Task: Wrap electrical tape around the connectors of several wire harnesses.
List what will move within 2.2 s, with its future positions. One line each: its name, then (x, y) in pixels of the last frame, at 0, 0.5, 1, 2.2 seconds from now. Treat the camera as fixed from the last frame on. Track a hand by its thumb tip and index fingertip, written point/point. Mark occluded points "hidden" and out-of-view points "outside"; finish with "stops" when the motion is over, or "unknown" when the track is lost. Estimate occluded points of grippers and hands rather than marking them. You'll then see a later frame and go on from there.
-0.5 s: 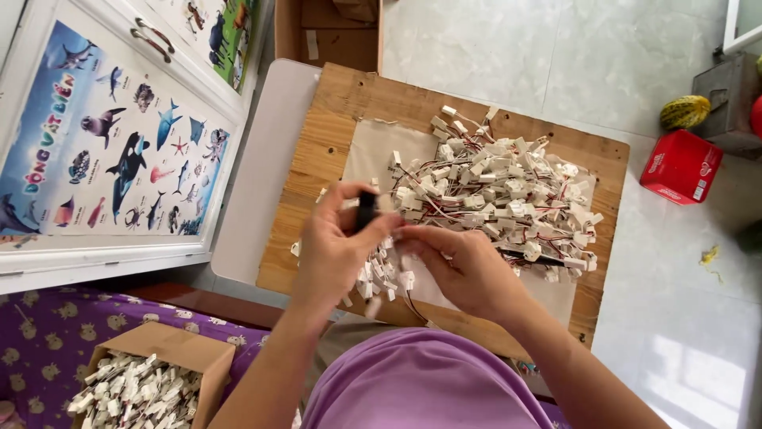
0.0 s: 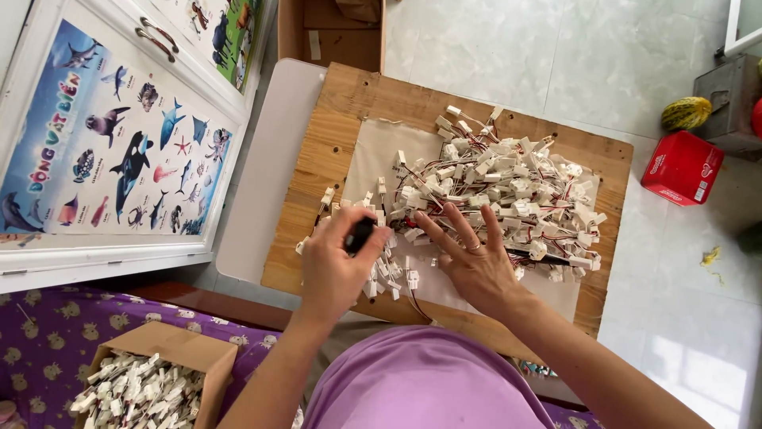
black electrical tape roll: (360, 235) (386, 217) (370, 198) hidden
left hand: (387, 230)/(370, 218) (400, 208)/(398, 196) (394, 199)/(380, 184) (423, 234)/(380, 179)
right hand: (441, 264)/(435, 260) (428, 239)/(424, 229) (433, 223)/(428, 223) (432, 250)/(428, 249)

